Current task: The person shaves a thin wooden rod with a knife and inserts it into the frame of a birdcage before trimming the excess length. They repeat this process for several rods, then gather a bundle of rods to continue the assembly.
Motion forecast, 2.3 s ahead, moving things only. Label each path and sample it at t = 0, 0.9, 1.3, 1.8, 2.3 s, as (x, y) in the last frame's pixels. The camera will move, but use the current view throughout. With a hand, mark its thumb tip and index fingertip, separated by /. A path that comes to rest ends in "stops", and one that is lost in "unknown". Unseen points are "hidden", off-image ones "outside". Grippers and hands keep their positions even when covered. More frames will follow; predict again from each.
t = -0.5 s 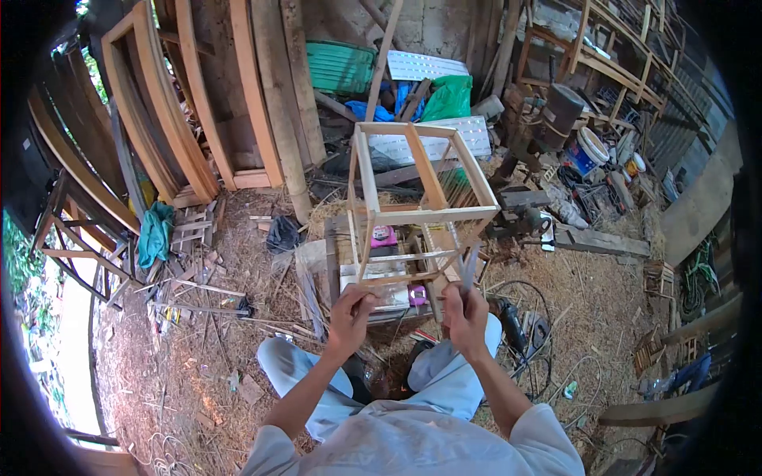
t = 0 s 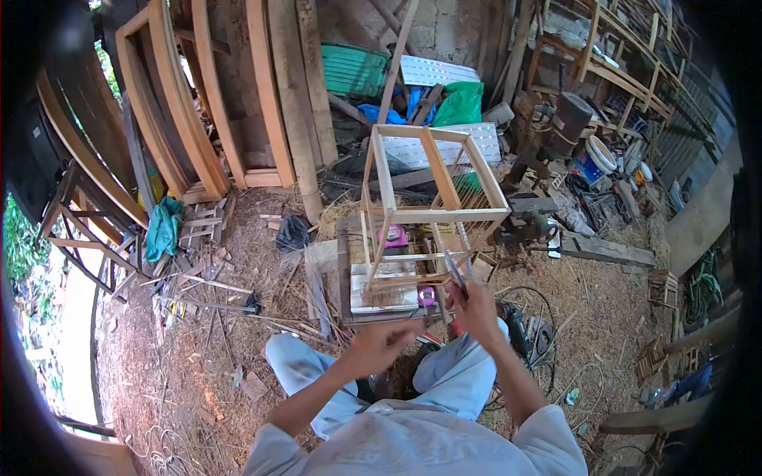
knife with steel blade: (456, 276) (432, 309) (437, 296) (560, 258) (428, 306)
thin wooden rod: hidden (435, 316) (431, 316) (420, 317) (452, 313)
left hand: (414, 335)/(418, 329) (414, 307)/(415, 307) (403, 321)/(407, 316) (362, 326)/(366, 324) (412, 319)/(416, 318)
right hand: (455, 284)/(454, 281) (443, 322)/(444, 338) (452, 299)/(456, 319) (560, 267)/(559, 278) (442, 314)/(437, 329)

